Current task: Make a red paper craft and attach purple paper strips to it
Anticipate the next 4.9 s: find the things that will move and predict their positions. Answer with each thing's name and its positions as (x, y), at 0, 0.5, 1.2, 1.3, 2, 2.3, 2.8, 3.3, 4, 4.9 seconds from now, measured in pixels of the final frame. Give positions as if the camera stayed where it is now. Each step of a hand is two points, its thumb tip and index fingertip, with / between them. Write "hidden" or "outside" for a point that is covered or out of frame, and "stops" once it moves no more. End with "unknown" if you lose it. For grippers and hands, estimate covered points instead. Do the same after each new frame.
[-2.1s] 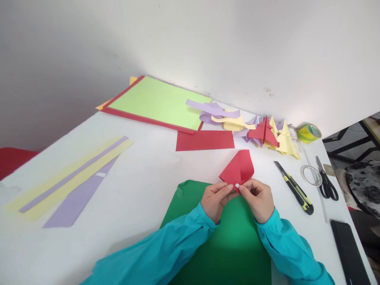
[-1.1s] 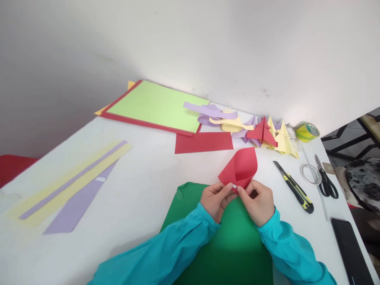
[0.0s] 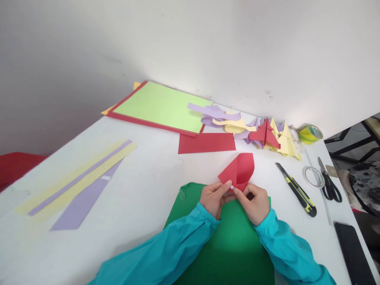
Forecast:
folded red paper craft: (238, 172) (242, 176) (248, 181) (249, 180) (235, 161) (236, 167) (234, 172) stops
narrow purple paper strip: (83, 176) (83, 176) (83, 176) (83, 176) (83, 176) (83, 176) (95, 165) (100, 166) (234, 190) (65, 182)
left hand: (234, 182)/(233, 190) (239, 185)/(235, 191) (245, 196)/(240, 202) (243, 193)/(240, 197) (233, 175)/(231, 170) (234, 173)/(237, 173) (104, 177)/(104, 173) (100, 164)/(96, 161) (234, 186)/(223, 184) (74, 177)/(65, 174)
right hand: (234, 189)/(243, 202) (242, 188)/(242, 194) (239, 188)/(241, 195) (240, 188)/(241, 192) (238, 184)/(241, 168) (239, 183)/(245, 165) (236, 188)/(242, 169) (236, 188)/(240, 171) (243, 188)/(237, 191) (238, 191)/(236, 192)

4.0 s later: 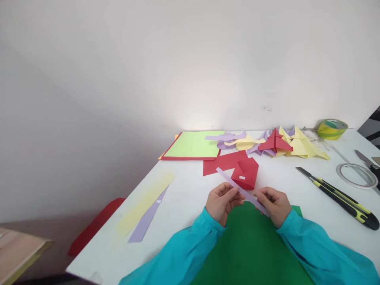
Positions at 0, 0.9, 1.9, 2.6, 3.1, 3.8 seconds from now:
narrow purple paper strip: (242, 192) (139, 205) hidden (144, 204) stops
yellow paper strip: (144, 204) (144, 204) (153, 188) (153, 201) stops
red paper rectangle: (224, 163) (224, 163) (224, 163) (226, 161) (220, 179) (261, 227)
left hand: (241, 187)/(235, 190) (142, 202)/(138, 200) (149, 193)/(151, 194) (214, 171)/(215, 170) (196, 197)/(204, 188) (235, 265)/(244, 248)
right hand: (254, 191)/(253, 198) (254, 198)/(255, 201) (254, 196)/(254, 202) (254, 194)/(253, 204) (251, 198)/(254, 184) (297, 225)/(283, 212)

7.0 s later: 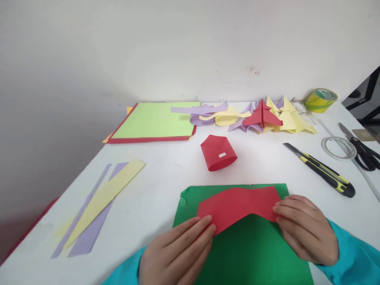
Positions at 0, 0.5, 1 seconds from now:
red paper rectangle: (239, 203) (236, 212) (142, 129)
left hand: (199, 253)/(219, 241) (194, 245)/(209, 232) (79, 145)/(80, 124)
right hand: (280, 225)/(273, 223) (276, 225)/(267, 225) (281, 216)/(274, 203)

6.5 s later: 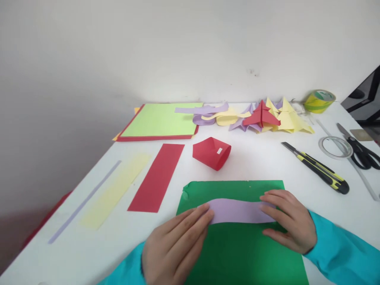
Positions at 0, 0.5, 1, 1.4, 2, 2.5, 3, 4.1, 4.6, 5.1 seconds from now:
wide purple paper strip: (239, 211) (239, 206) (239, 204) (242, 203) (244, 203) (246, 205) (249, 204) (243, 205) stops
left hand: (199, 239)/(221, 218) (206, 214)/(215, 213) (205, 201)/(206, 206) (210, 200)/(208, 206) (211, 199)/(208, 206) (250, 246)/(254, 225) (270, 255)/(259, 209) (266, 247)/(258, 213) stops
right hand: (264, 230)/(258, 208) (266, 214)/(264, 207) (272, 198)/(278, 203) (273, 197)/(280, 203) (275, 196)/(285, 204) (275, 197)/(286, 204) (276, 198)/(285, 202) (280, 198)/(284, 204) stops

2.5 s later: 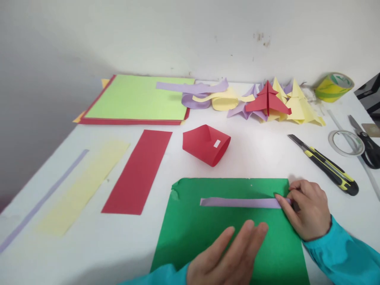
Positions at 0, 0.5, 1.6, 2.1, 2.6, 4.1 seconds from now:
left hand: (253, 260)/(259, 235) (273, 261)/(260, 210) (268, 253)/(259, 214) (265, 250)/(259, 213) (265, 249)/(259, 212) (270, 258)/(256, 208)
right hand: (278, 197)/(289, 204) (279, 198)/(289, 202) (285, 199)/(288, 205) (285, 198)/(289, 204) (285, 197)/(289, 204) (266, 220)/(258, 208)

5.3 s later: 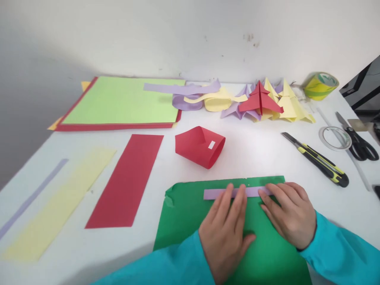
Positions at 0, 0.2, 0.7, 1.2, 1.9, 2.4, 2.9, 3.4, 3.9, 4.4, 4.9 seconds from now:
left hand: (253, 231)/(246, 196) (259, 245)/(249, 203) (260, 243)/(249, 202) (254, 245)/(247, 201) (255, 236)/(246, 199) (250, 232)/(251, 198) (258, 232)/(258, 196) (266, 235)/(264, 193) (264, 231)/(264, 194) (264, 232)/(263, 194) (256, 230)/(245, 193)
right hand: (263, 202)/(259, 193) (261, 207)/(259, 193) (256, 218)/(249, 194) (255, 218)/(249, 195) (275, 193)/(273, 182) (279, 186)/(284, 192) (279, 185)/(286, 191) (272, 188)/(278, 173) (280, 187)/(285, 169) (289, 189)/(283, 171) (270, 202)/(264, 197)

